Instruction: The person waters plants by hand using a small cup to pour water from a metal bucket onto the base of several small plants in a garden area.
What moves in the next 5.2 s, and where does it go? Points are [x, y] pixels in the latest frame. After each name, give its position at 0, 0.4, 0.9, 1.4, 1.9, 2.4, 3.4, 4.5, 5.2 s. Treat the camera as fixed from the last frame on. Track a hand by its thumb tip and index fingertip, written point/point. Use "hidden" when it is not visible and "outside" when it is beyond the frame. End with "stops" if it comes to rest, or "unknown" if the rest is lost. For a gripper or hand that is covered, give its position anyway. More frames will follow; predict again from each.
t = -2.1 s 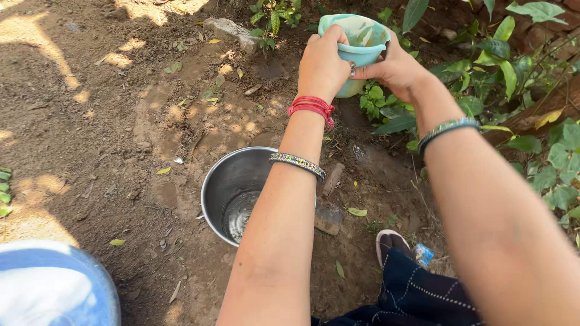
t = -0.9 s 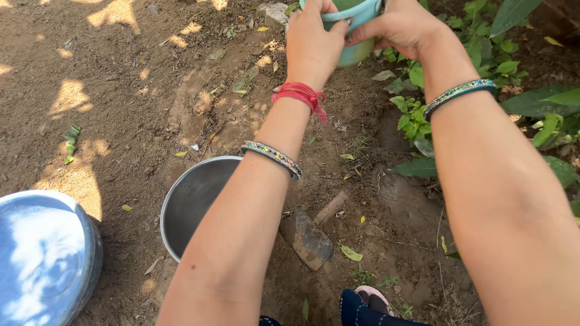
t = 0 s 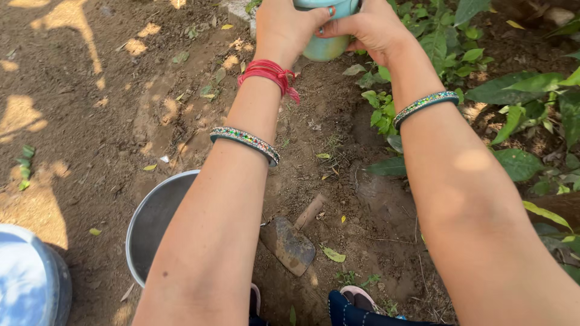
light turquoise plastic cup: [327, 23] [383, 19] [414, 17] [494, 35] [493, 49] [479, 49] [476, 41] [457, 51] [457, 44]
left hand: [328, 12]/outside [377, 16]/[362, 6] [406, 15]/outside [399, 23]/[387, 4] [410, 40]/[400, 23] [405, 43]/[393, 27] [401, 48]/[389, 33] [393, 50]/[381, 38] [395, 50]/[383, 38]
right hand: [321, 36]/[325, 1] [363, 46]/outside [398, 42]/outside [467, 53]/[536, 9] [473, 70]/[535, 23] [464, 69]/[521, 22] [459, 51]/[515, 19] [443, 68]/[494, 29] [441, 53]/[490, 23]

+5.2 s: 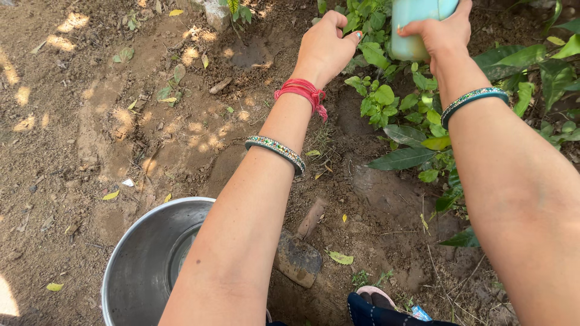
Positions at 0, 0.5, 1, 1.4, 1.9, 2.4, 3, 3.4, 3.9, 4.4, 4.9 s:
light turquoise plastic cup: [420, 20] [412, 5] outside [374, 26] [351, 35] [393, 19] [387, 22] [382, 22] [375, 24] [375, 14] [396, 6]
left hand: [358, 35]/[342, 22] [363, 21]/[345, 8] [354, 13]/[337, 1] [346, 32]/[330, 21] [330, 41]/[314, 29] [335, 42]/[319, 31] [338, 43]/[322, 33] [338, 44]/[323, 34] [336, 44]/[320, 34] [332, 39]/[317, 29] [339, 31]/[323, 21]
right hand: [405, 32]/outside [396, 16]/outside [378, 15]/outside [356, 44]/[406, 1] [333, 55]/[382, 12] [375, 37]/outside [376, 45]/outside [372, 46]/outside [367, 44]/outside [367, 15]/outside [386, 6]/outside

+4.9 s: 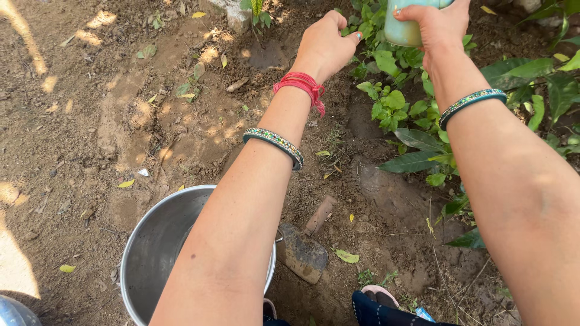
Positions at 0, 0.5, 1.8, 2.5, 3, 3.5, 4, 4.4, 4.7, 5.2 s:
light turquoise plastic cup: [412, 15] [428, 10] [358, 26] [339, 36] [325, 47] [318, 48] [357, 21] [386, 6] [407, 7] [417, 14]
left hand: [357, 36]/[342, 26] [363, 36]/[346, 25] [363, 20]/outside [343, 28]/[320, 3] [326, 51]/[303, 39] [321, 59]/[300, 39] [355, 30]/[332, 18] outside [354, 1]/outside [357, 11]/outside
right hand: [403, 15]/outside [414, 15]/outside [351, 36]/outside [337, 57]/[361, 4] [354, 49]/[358, 22] [343, 67]/[346, 29] [328, 69]/[360, 15] [359, 41]/outside [388, 22]/outside [403, 19]/outside

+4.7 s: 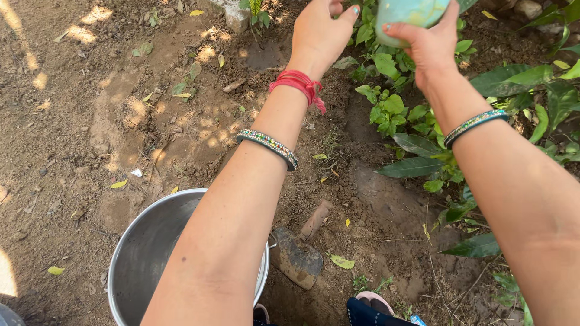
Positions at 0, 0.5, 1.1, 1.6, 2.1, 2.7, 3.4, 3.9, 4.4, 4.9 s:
light turquoise plastic cup: [410, 15] [419, 22] [408, 26] [406, 28] [409, 30] [406, 30] [410, 22] [422, 15] [438, 19] [436, 32]
left hand: [356, 9]/outside [358, 19]/[351, 5] [343, 27]/[337, 14] [355, 27]/[349, 15] [355, 28]/[349, 19] [355, 28]/[347, 19] [356, 13]/[348, 24] outside/[347, 5] [359, 14]/[347, 8] [363, 19]/[349, 9]
right hand: [390, 30]/outside [405, 27]/outside [401, 23]/[422, 9] [398, 17]/[413, 9] [411, 6]/[420, 12] [411, 6]/[419, 9] [407, 15]/outside [413, 13]/outside [423, 27]/[460, 10] [420, 44]/[453, 31]

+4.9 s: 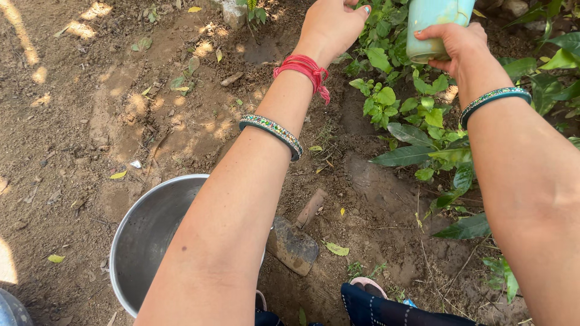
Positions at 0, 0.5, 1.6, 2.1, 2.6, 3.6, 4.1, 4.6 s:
light turquoise plastic cup: [437, 24] [437, 27] [438, 2] [409, 0] outside [403, 8] [485, 21] [545, 51]
right hand: [421, 35]/[453, 24] [422, 37]/[453, 29] [426, 4]/outside [391, 14]/outside [365, 20]/outside [383, 29]/[421, 6] [459, 38]/[501, 28] [513, 65]/[554, 64]

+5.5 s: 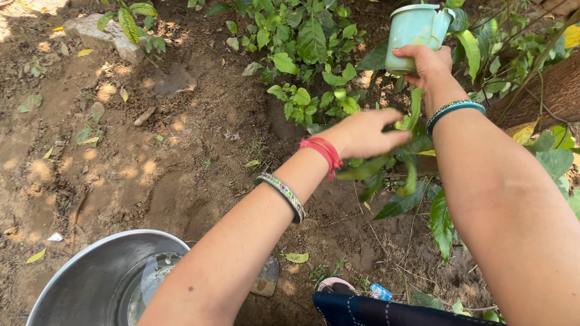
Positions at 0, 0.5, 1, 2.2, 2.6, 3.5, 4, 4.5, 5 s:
light turquoise plastic cup: [417, 37] [414, 44] [411, 46] [422, 46] [423, 38] [397, 35] [411, 46] [419, 38] [408, 21]
left hand: [406, 136]/[399, 116] [402, 120]/[397, 125] [401, 125]/[388, 129] [415, 147]/[402, 124] [411, 144]/[399, 124] [397, 140]/[384, 121] [397, 141]/[385, 119] [396, 141]/[385, 118] [395, 137]/[383, 113]
right hand: [398, 51]/[429, 44] [396, 56]/[423, 49] [395, 57]/[423, 56] [407, 50]/[419, 53] [410, 37]/[427, 44] [383, 48]/[407, 43] [397, 49]/[405, 52] [406, 37]/[413, 42] [395, 28]/[421, 19]

